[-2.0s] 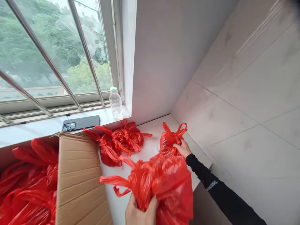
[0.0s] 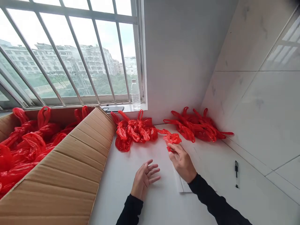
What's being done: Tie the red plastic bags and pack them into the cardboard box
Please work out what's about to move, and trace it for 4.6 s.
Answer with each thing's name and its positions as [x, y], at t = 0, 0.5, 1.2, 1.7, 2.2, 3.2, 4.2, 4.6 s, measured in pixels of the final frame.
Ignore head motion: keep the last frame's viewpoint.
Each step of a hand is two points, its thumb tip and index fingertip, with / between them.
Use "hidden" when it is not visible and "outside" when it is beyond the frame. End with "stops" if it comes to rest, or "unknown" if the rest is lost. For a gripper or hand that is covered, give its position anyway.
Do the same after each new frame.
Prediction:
knotted red plastic bag: [172, 140] [146, 176] [155, 177] [157, 177] [157, 179] [156, 177] [155, 173] [155, 174]
left hand: [148, 163]/[152, 161] [145, 169]/[146, 165] [152, 170]/[154, 166] [152, 169]/[155, 165] [152, 169]/[155, 167] [153, 173]/[154, 166] [152, 170]/[152, 162] [152, 167]/[152, 164]
right hand: [171, 154]/[167, 145] [162, 159]/[160, 159] [162, 163]/[160, 163] [163, 163]/[162, 163] [163, 165]/[162, 162] [162, 164]/[160, 161] [160, 166]/[159, 160] [162, 162]/[160, 159]

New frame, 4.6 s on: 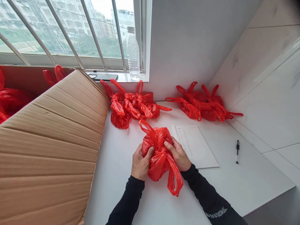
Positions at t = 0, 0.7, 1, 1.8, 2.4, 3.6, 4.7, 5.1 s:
knotted red plastic bag: [157, 153] [158, 152] [161, 158] [161, 161] [159, 160] [155, 150] [151, 152] [154, 149]
left hand: [154, 147]/[153, 142] [155, 149]/[154, 146] [159, 151]/[159, 154] [161, 153]/[161, 153] [157, 150]/[158, 155] [153, 150]/[150, 145] [148, 146]/[146, 143] [153, 150]/[150, 144]
right hand: [167, 142]/[163, 138] [167, 143]/[164, 139] [170, 140]/[166, 136] [169, 141]/[166, 141] [165, 146]/[165, 145] [166, 143]/[159, 140] [161, 151]/[157, 144] [162, 152]/[161, 143]

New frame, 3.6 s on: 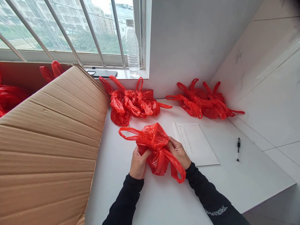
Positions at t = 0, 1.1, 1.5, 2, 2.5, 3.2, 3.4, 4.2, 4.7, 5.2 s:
knotted red plastic bag: [155, 148] [151, 150] [154, 147] [149, 145] [151, 144] [150, 146] [147, 141] [150, 142] [149, 140] [150, 140]
left hand: [153, 148]/[150, 142] [148, 144]/[146, 141] [153, 148]/[150, 142] [149, 146]/[145, 141] [155, 148]/[149, 141] [151, 145]/[146, 139] [147, 143]/[141, 135] [146, 143]/[147, 138] [152, 146]/[148, 137] [152, 145]/[148, 137]
right hand: [166, 141]/[159, 138] [162, 149]/[157, 142] [162, 150]/[161, 141] [157, 158]/[157, 141] [160, 154]/[160, 140] [162, 148]/[160, 143] [164, 146]/[160, 135] [157, 153]/[156, 140] [158, 152]/[155, 140] [158, 151]/[156, 142]

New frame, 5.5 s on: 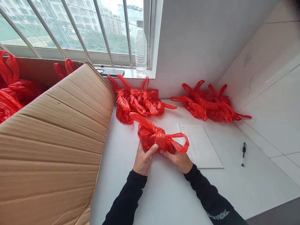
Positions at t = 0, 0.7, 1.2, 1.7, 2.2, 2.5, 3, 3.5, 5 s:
knotted red plastic bag: [154, 137] [152, 138] [160, 144] [154, 142] [162, 145] [162, 146] [156, 144] [130, 136] [130, 136]
left hand: [157, 144]/[151, 133] [155, 143]/[150, 133] [166, 150]/[162, 140] [155, 142]/[151, 135] [160, 144]/[157, 136] [162, 148]/[156, 135] [157, 147]/[150, 137] [146, 148]/[146, 137] [151, 141]/[153, 139]
right hand: [161, 151]/[159, 141] [173, 143]/[168, 138] [169, 144]/[170, 142] [177, 139]/[172, 138] [172, 142]/[171, 133] [172, 142]/[171, 132] [167, 144]/[168, 130] [180, 118]/[180, 111] [182, 127]/[168, 130]

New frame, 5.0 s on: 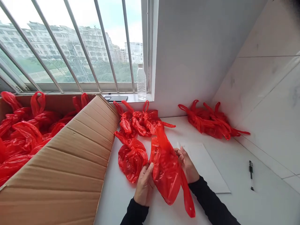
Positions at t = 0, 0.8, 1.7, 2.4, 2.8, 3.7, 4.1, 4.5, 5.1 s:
red plastic bag with long handles: [167, 169] [169, 171] [164, 178] [164, 170] [168, 168] [171, 164] [168, 165] [167, 164] [164, 168]
left hand: [153, 162]/[155, 158] [160, 165]/[161, 162] [159, 170]/[160, 167] [158, 163]/[159, 162] [161, 166]/[157, 155] [165, 167]/[159, 154] [162, 165]/[156, 154] [163, 167]/[154, 153] [158, 163]/[152, 152]
right hand: [181, 146]/[169, 150] [175, 158]/[172, 155] [172, 159]/[167, 152] [179, 156]/[171, 154] [170, 162]/[169, 162] [171, 162]/[173, 165] [171, 161]/[171, 164] [178, 153]/[170, 159] [169, 164]/[164, 160]

